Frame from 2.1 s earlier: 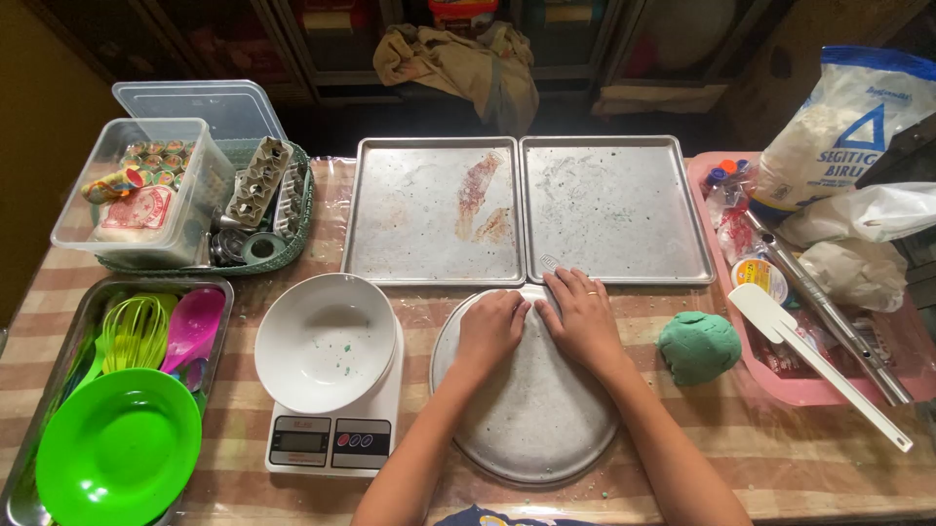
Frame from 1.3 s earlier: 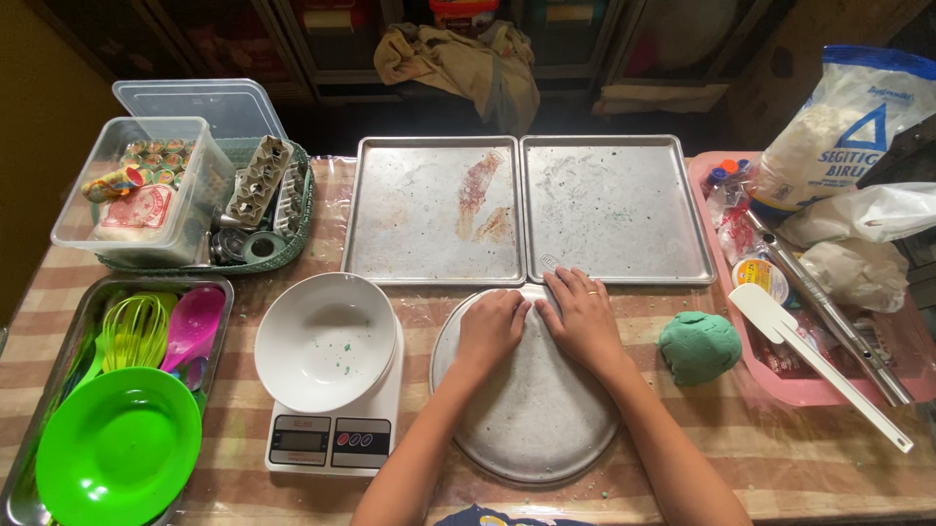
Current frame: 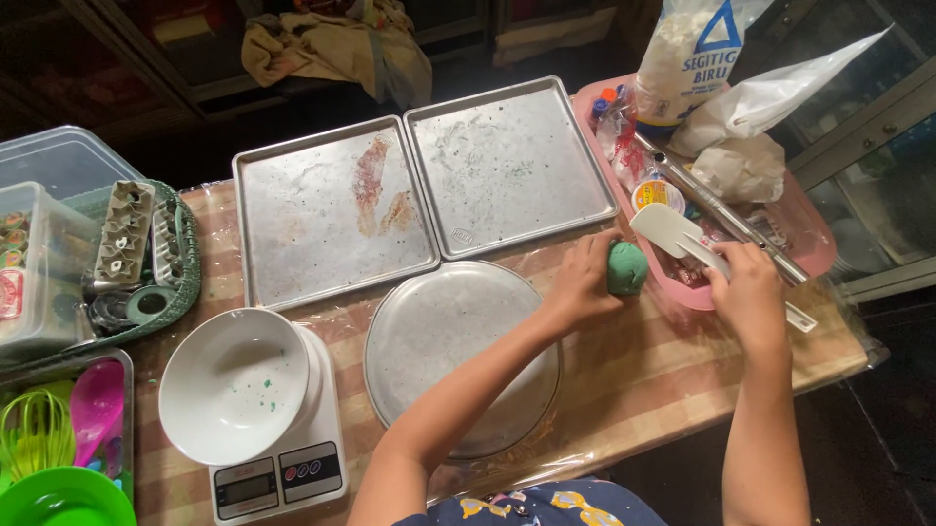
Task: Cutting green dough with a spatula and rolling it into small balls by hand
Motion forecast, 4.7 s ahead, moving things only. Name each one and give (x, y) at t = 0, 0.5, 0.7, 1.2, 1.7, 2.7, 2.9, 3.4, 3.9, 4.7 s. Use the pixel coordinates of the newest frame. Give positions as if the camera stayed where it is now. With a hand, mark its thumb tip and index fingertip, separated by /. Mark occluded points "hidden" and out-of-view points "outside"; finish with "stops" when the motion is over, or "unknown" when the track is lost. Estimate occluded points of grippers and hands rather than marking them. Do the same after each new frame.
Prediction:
white spatula: (717, 263) (662, 278) (659, 289) (647, 296) (630, 301) (633, 305) (629, 301) (633, 308) (670, 296) (697, 243)
large green dough lump: (626, 269) (617, 278) (615, 279) (618, 280) (618, 280) (615, 274) (615, 274) (615, 278) (606, 282) (605, 280)
left hand: (630, 301)/(622, 238) (623, 320)/(600, 244) (598, 315)/(583, 256) (600, 323)/(579, 269) (588, 311)/(570, 278) (582, 285)/(579, 286) (585, 290)/(582, 287) (585, 289)/(579, 283) (580, 309)/(568, 286) (615, 303)/(609, 282)
right hand: (710, 272)/(715, 250) (661, 289)/(659, 277) (655, 296)/(661, 296) (638, 307)/(655, 316) (628, 320)/(643, 327) (635, 328)/(653, 333) (640, 321)/(646, 327) (642, 335)/(649, 337) (680, 322)/(694, 326) (688, 256)/(692, 274)

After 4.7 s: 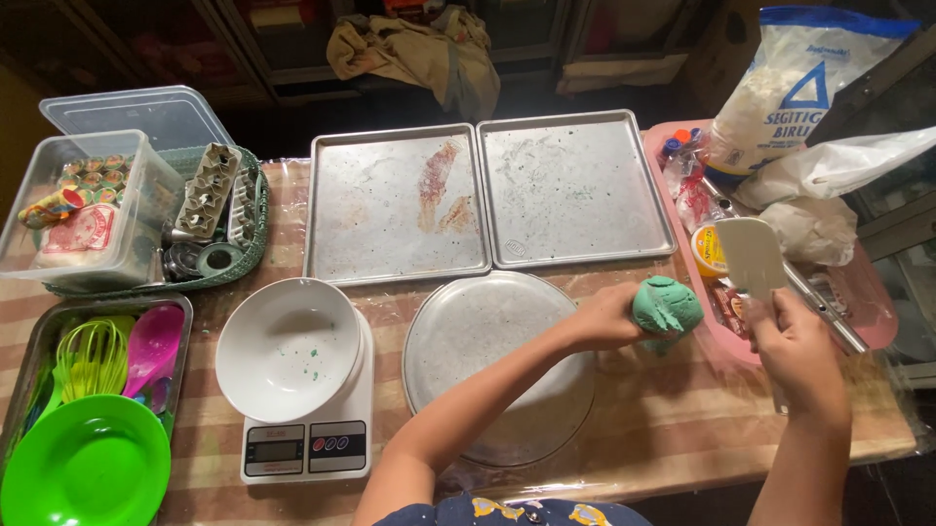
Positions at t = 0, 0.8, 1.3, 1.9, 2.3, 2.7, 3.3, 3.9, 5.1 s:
white spatula: (760, 292) (734, 280) (770, 263) (764, 276) stops
green dough portion: hidden (650, 300) (651, 281) (650, 300) (641, 286) (600, 296) (605, 317) (598, 320) (597, 322)
left hand: (666, 337)/(661, 315) (684, 324)/(673, 307) (668, 301)/(660, 268) (662, 276)/(635, 229) (618, 254)/(613, 230) (549, 287)/(588, 266) (358, 453)/(365, 441) (323, 441)/(274, 461) (343, 462)/(278, 386)
right hand: (749, 303)/(750, 323) (725, 278)/(708, 293) (740, 250)/(744, 226) (677, 247)/(634, 282) (646, 242)/(638, 253) (619, 248)/(609, 286) (611, 274)/(613, 308) (598, 277)/(601, 310) (599, 279)/(600, 313)

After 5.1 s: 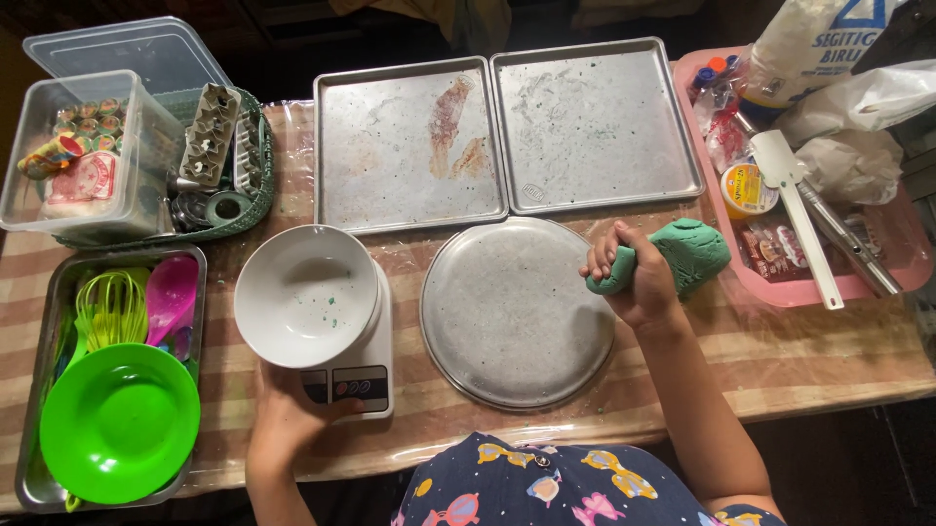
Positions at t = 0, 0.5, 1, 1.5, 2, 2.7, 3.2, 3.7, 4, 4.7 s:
white spatula: (797, 215) (797, 215) (797, 215) (797, 215) (797, 215) (797, 215) (797, 215) (792, 201) (797, 215) (688, 272)
green dough portion: (613, 270) (584, 281) (613, 255) (651, 270) (603, 173) (365, 274) (359, 285) stops
white digital kitchen scale: (336, 365) (359, 347) stops
white bowl: (307, 295) (337, 276) stops
left hand: (359, 409)/(291, 337) (380, 390)/(317, 318) (514, 363)/(504, 302) (732, 298)/(651, 285) (566, 196)/(566, 132) (597, 205)/(587, 178) (583, 194)/(590, 175) (664, 285)/(714, 229) (673, 269)/(678, 214) (644, 254)/(644, 235)
right hand: (617, 224)/(618, 259) (580, 237)/(581, 270) (624, 216)/(600, 203) (758, 214)/(754, 137) (628, 168)/(597, 144) (367, 301)/(341, 271) (668, 199)/(652, 190) (796, 234)/(809, 207) (785, 251)/(800, 238) (687, 296)/(700, 302)

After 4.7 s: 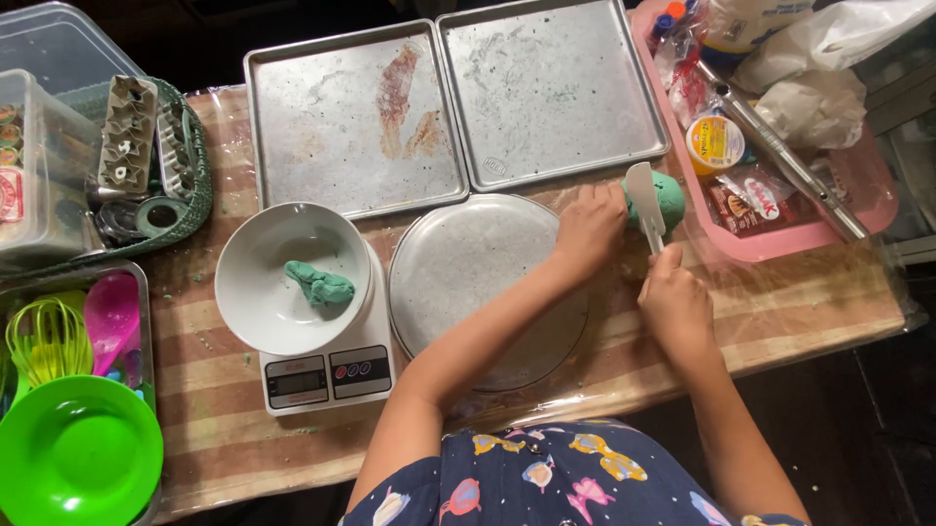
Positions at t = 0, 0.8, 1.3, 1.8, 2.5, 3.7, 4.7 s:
white spatula: (654, 238) (633, 244) (634, 252) (658, 255) (750, 201) (759, 210) (759, 210)
large green dough lump: (658, 202) (648, 207) (633, 222) stops
green dough portion: (322, 285) (322, 285) (322, 285) (322, 285) (322, 285) (321, 258) (338, 256)
small green dough piece: hidden hidden (377, 198) (299, 262) (299, 262) hidden hidden
left hand: (610, 223)/(608, 204) (599, 225)/(596, 216) (365, 239)/(373, 177) (252, 250)/(234, 281) (160, 252)/(206, 282) (326, 251)/(313, 249) (320, 227)/(326, 221)
right hand: (655, 263)/(667, 267) (639, 273)/(652, 270) (641, 276)/(653, 282) (660, 265)/(664, 287) (760, 230)/(765, 213) (506, 253)/(508, 202) (454, 223)/(449, 193)

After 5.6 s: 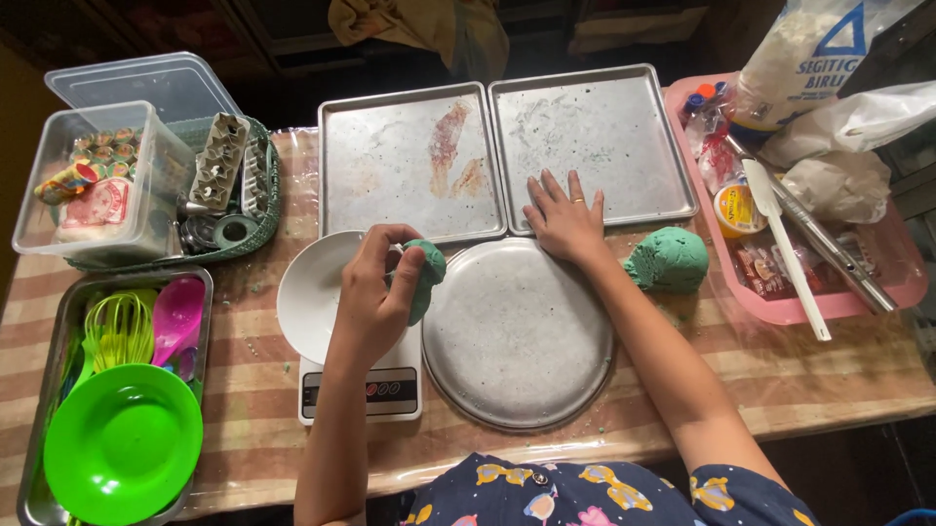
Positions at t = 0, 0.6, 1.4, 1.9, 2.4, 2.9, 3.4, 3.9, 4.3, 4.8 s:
green dough portion: (423, 278) (448, 272) (554, 256) (542, 259) (531, 255) (561, 258) (520, 273) (578, 273) (535, 284) (544, 275)
left hand: (415, 248)/(418, 242) (441, 245)/(446, 240) (511, 223)/(547, 181) (543, 222)/(573, 247) (476, 205)/(506, 157) (572, 275)/(590, 213) (509, 192)/(541, 207) (559, 284)/(596, 204) (587, 263)/(570, 287) (517, 221)/(522, 152)
right hand: (526, 208)/(530, 183) (529, 205)/(530, 178) (600, 219)/(522, 228) (561, 230)/(540, 224) (538, 280)/(501, 226) (618, 211)/(560, 196) (496, 351)/(472, 233) (622, 257)/(554, 281) (642, 304)/(626, 257) (556, 322)/(514, 203)

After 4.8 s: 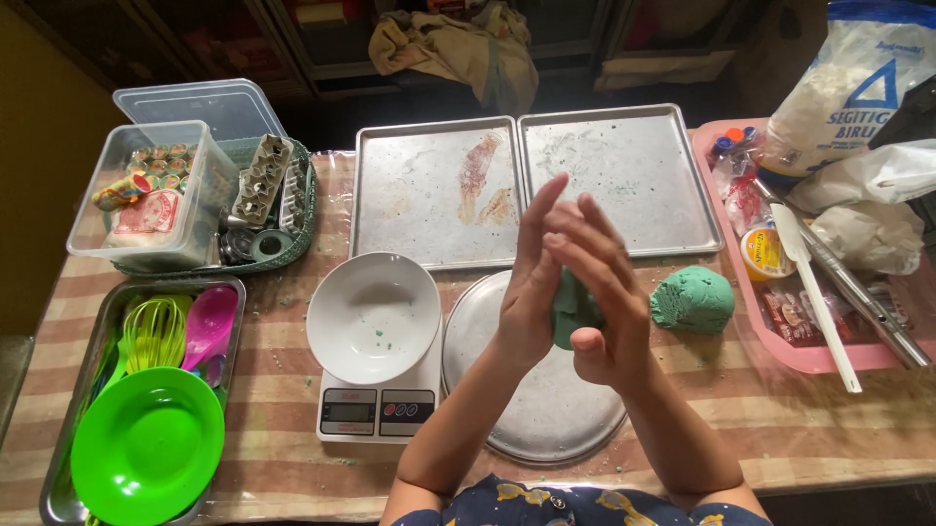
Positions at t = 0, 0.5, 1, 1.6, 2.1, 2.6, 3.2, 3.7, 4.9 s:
green dough portion: (573, 304) (614, 321) (592, 317) (606, 311) (596, 318) (568, 329) (557, 312) (613, 323) (574, 308)
left hand: (549, 251)/(556, 185) (596, 313)/(638, 238) (649, 317)/(631, 331) (601, 264)/(620, 208) (656, 322)/(641, 324) (522, 297)/(520, 233) (621, 308)/(592, 322) (611, 279)/(640, 256) (604, 291)/(587, 224)
right hand: (587, 351)/(549, 234) (674, 297)/(604, 320) (662, 344)/(650, 304) (619, 343)/(596, 259) (698, 331)/(695, 245) (571, 357)/(528, 306) (690, 297)/(656, 254) (727, 381)/(698, 278) (624, 299)/(571, 292)

